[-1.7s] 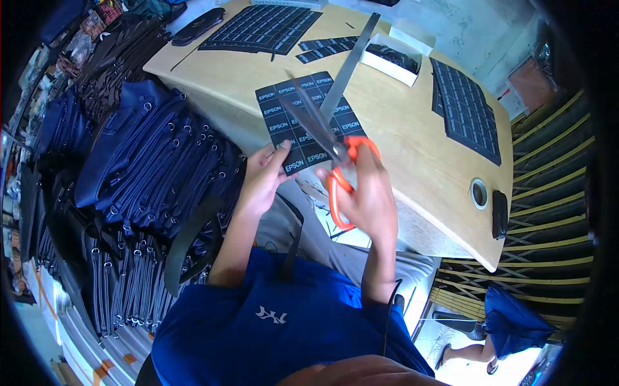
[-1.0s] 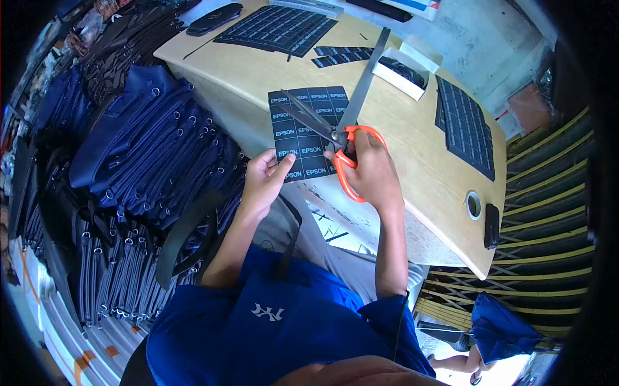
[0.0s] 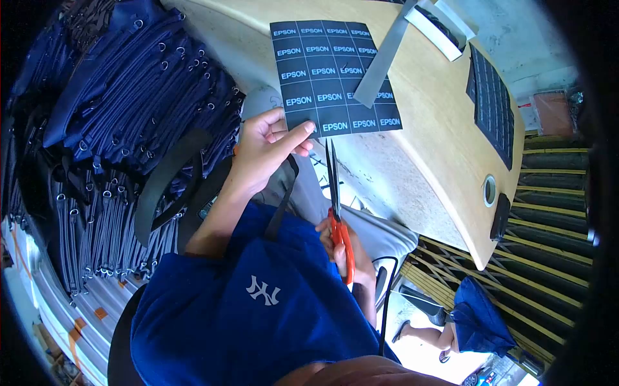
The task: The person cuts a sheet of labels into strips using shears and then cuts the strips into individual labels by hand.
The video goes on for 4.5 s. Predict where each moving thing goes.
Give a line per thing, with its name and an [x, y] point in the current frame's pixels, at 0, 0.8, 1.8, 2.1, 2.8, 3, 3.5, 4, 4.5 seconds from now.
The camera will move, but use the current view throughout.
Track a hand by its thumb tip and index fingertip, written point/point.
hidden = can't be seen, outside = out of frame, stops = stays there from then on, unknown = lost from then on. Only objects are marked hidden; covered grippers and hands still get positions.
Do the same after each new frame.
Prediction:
orange-handled shears: [337, 212] [329, 186] [328, 184] [327, 184] [326, 186] [325, 186] [324, 181] [320, 177] [320, 159]
left hand: [311, 127]/[307, 125] [312, 132]/[307, 130] [310, 130]/[307, 127] [311, 130]/[307, 127] [310, 128]/[304, 128] [309, 128]/[302, 130] [301, 97]/[304, 103] [301, 97]/[302, 103] [302, 103]/[303, 108]
right hand: [337, 245]/[331, 248] [332, 212]/[329, 224] [341, 214]/[315, 208] [341, 215]/[312, 204] [323, 192]/[315, 218] [321, 193]/[317, 220] [319, 191]/[314, 216] [324, 193]/[306, 206] [322, 171]/[307, 190]

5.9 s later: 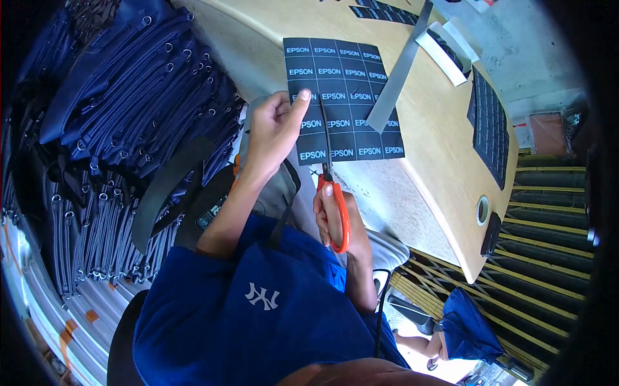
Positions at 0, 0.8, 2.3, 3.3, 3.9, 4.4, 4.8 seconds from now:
orange-handled shears: [328, 176] [328, 163] [326, 155] [324, 142] [321, 140] [321, 145] [317, 136]
left hand: [307, 95]/[306, 109] [308, 95]/[303, 111] [304, 72]/[301, 90] [300, 77]/[304, 91] [297, 77]/[300, 92] [295, 69]/[297, 82] [295, 70]/[302, 72]
right hand: [329, 184]/[320, 215] [328, 169]/[306, 190] [320, 160]/[305, 188] [323, 142]/[311, 170] [314, 139]/[308, 176] [315, 157]/[309, 172] [310, 146]/[309, 170]

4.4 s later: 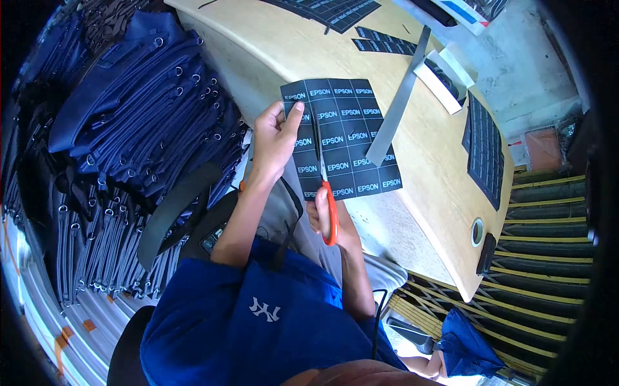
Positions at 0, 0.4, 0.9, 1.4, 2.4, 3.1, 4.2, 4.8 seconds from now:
orange-handled shears: [324, 178] [320, 169] [318, 163] [317, 161] [312, 156] [309, 151] [344, 196] [356, 204]
black EPSON label sheet: [340, 137] [343, 137] [343, 138] [342, 139] [345, 143] [356, 145] stops
black EPSON label strip: hidden hidden hidden hidden hidden [292, 148] [330, 178] [349, 192]
left hand: [301, 105]/[303, 117] [301, 107]/[308, 109] [300, 113]/[305, 115] [300, 112]/[305, 111] [296, 107]/[300, 110] [293, 103]/[300, 107] [340, 136]/[338, 146] [365, 147]/[358, 159]
right hand: [319, 190]/[312, 202] [313, 179]/[312, 200] [311, 167]/[310, 194] [307, 166]/[306, 187] [310, 163]/[310, 177] [306, 157]/[308, 179] [340, 216]/[326, 208] [350, 215]/[337, 219]

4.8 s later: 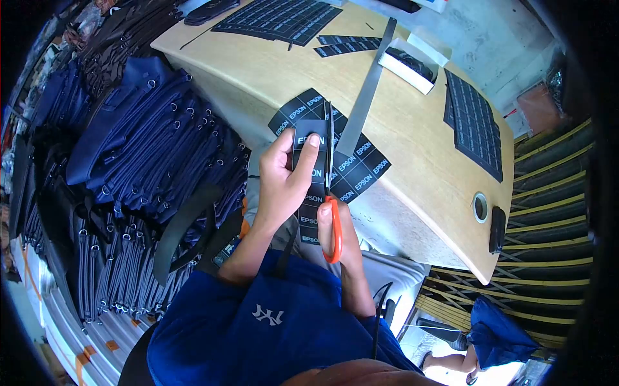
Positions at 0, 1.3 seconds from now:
orange-handled shears: [328, 193] [341, 205]
black EPSON label strip: [311, 179] [327, 187]
left hand: [317, 136]/[315, 149] [335, 144]/[332, 154]
right hand: [318, 202]/[317, 212] [336, 224]/[324, 208]

